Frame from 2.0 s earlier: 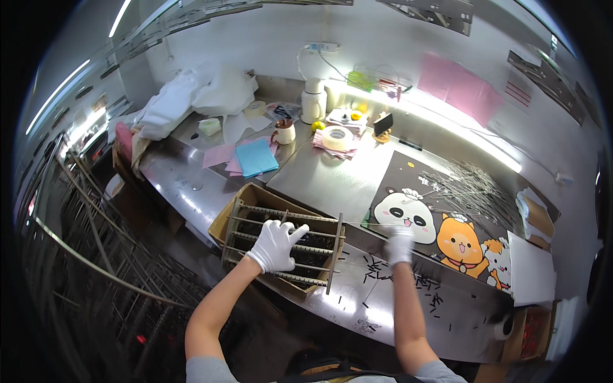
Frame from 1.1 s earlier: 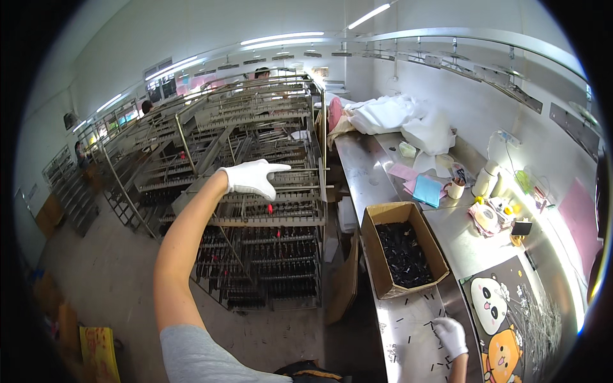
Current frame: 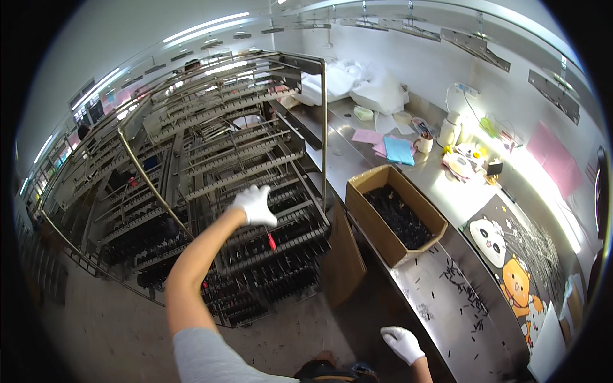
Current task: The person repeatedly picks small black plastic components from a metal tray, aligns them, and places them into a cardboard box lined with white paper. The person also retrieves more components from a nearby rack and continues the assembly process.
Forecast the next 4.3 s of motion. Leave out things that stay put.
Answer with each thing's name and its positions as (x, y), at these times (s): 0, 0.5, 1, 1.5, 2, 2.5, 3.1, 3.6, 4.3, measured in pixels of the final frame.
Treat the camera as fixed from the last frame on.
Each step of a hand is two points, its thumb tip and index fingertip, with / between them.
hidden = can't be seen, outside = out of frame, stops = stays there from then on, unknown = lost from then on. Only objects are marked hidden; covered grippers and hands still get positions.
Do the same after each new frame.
metal rack tray for black components: (268, 225) (383, 314) (471, 317) (469, 335) (469, 356) (481, 352) stops
bunch of black plastic components: hidden hidden hidden hidden hidden outside outside (479, 356) (464, 320)
left hand: (270, 226)/(263, 191) (376, 306)/(371, 270) (459, 320)/(456, 285) (459, 327)/(456, 313) (425, 377)/(429, 374) (455, 382)/(469, 376) (454, 382)/(473, 374) (479, 365)/(476, 370) (467, 328)/(462, 334)

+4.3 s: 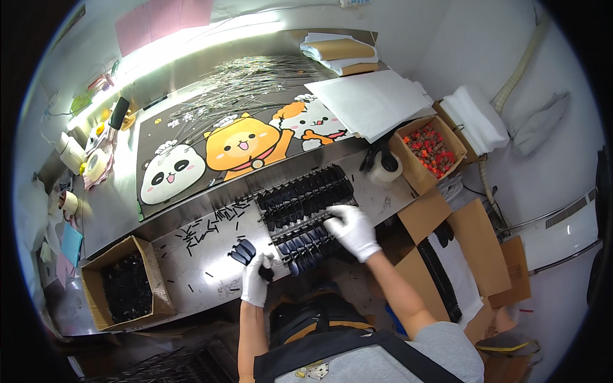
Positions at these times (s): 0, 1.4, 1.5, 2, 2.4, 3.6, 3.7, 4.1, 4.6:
bunch of black plastic components: (249, 257) (295, 232) (284, 234) (240, 235) (225, 239) (251, 257) (248, 258) (264, 248) (298, 234)
left hand: (262, 252)/(268, 261) (306, 246)/(303, 234) (296, 249)/(292, 231) (256, 243)/(252, 232) (245, 235)/(244, 230) (262, 254)/(262, 257) (260, 253)/(259, 256) (284, 252)/(282, 246) (296, 240)/(304, 238)
right hand: (326, 229)/(330, 214) (311, 258)/(309, 264) (312, 263)/(308, 271) (266, 260)/(265, 268) (251, 242)/(249, 247) (328, 239)/(332, 242) (329, 239)/(331, 243) (307, 239)/(305, 236) (305, 248)/(311, 237)

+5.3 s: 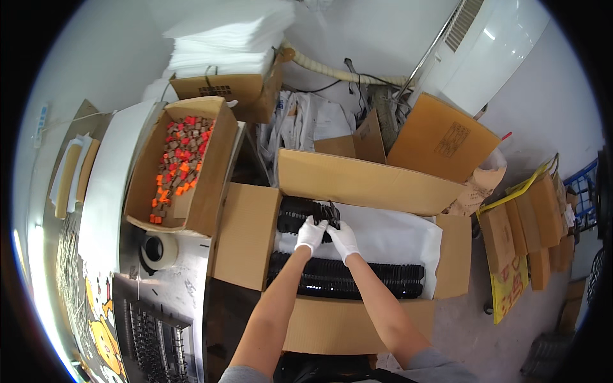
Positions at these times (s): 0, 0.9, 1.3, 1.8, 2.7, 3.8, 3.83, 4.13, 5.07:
bunch of black plastic components: hidden hidden hidden (201, 375) outside (188, 371) (189, 369) (187, 364) (174, 345)
left hand: (325, 222)/(309, 217) (316, 236)/(313, 236) (266, 334)/(264, 325) (206, 376)/(194, 371) outside/(180, 380) (194, 372)/(194, 366) (194, 369)/(196, 363) (193, 366)/(198, 363) (180, 348)/(187, 349)
right hand: (328, 227)/(333, 226) (343, 229)/(346, 223) (328, 251)/(327, 245) (197, 371)/(201, 370) outside (198, 380)/(204, 381) (199, 379)/(206, 381) (194, 380)/(202, 382) (163, 303)/(170, 306)

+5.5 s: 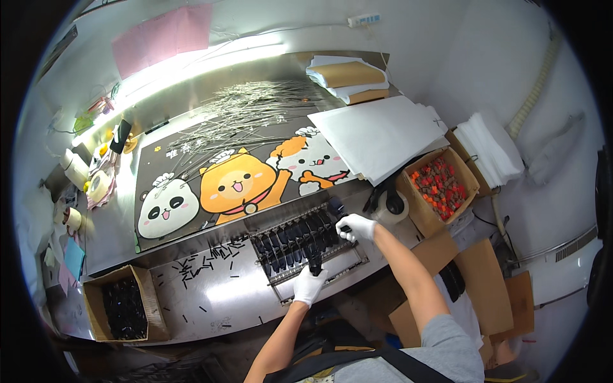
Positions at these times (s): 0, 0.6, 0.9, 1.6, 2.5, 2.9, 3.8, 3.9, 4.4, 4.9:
bunch of black plastic components: (315, 261) (290, 266) (298, 260) (309, 252) (459, 301) (465, 304) stops
single black plastic component: hidden hidden hidden hidden hidden hidden (459, 315) (462, 311) (430, 272) (442, 295)
left hand: (326, 270)/(319, 272) (304, 267)/(302, 265) (312, 266)/(310, 266) (311, 253)/(318, 254) (457, 302)/(449, 296) (453, 300)/(458, 294) (460, 314)/(459, 313) (460, 314)/(461, 312) (430, 278)/(430, 279) (439, 306)/(440, 302)
right hand: (337, 226)/(340, 232) (342, 232)/(342, 227) (323, 238)/(320, 243) (314, 260)/(324, 244) (458, 304)/(453, 308) (456, 314)/(460, 316) (457, 321)/(456, 321) (461, 316)/(458, 315) (457, 299)/(455, 296) (459, 311)/(460, 310)

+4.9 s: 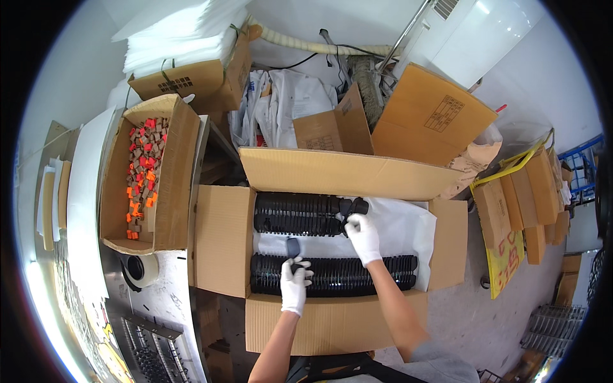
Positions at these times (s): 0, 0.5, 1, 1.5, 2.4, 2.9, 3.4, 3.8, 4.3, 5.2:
bunch of black plastic components: hidden hidden hidden hidden hidden (165, 339) (161, 351) outside outside outside
left hand: (300, 269)/(300, 258) (343, 240)/(334, 225) (350, 227)/(344, 225) (331, 232)/(326, 218) outside (196, 375)/(179, 369) (199, 373)/(183, 366) (171, 382)/(173, 382) outside/(184, 382) outside
right hand: (347, 226)/(350, 220) (374, 216)/(383, 207) (360, 222)/(370, 218) (353, 218)/(358, 213) (231, 310)/(227, 306) (162, 343)/(165, 338) (163, 355)/(171, 359) (158, 364)/(156, 353) (162, 342)/(165, 338) outside

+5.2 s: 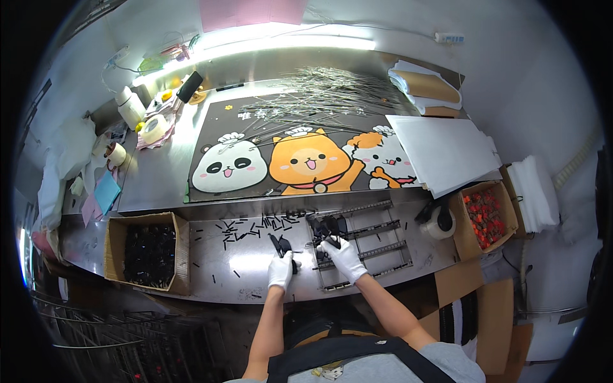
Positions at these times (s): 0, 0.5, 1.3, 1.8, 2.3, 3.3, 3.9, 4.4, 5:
bunch of black plastic components: (284, 250) (290, 251) (315, 304) (319, 250) (315, 246) (278, 261) (265, 261) (312, 256) (305, 252)
left hand: (290, 248)/(297, 256) (297, 255)/(301, 247) (324, 314)/(324, 317) (326, 260)/(322, 259) (325, 255)/(326, 251) (294, 267)/(290, 262) (277, 264)/(276, 265) (324, 265)/(319, 267) (314, 259)/(311, 254)
right hand: (321, 244)/(320, 246) (301, 261)/(309, 254) (320, 282)/(314, 285) (346, 238)/(347, 241) (329, 257)/(330, 258) (298, 265)/(300, 262) (318, 255)/(328, 243) (333, 242)/(334, 244) (318, 262)/(321, 248)

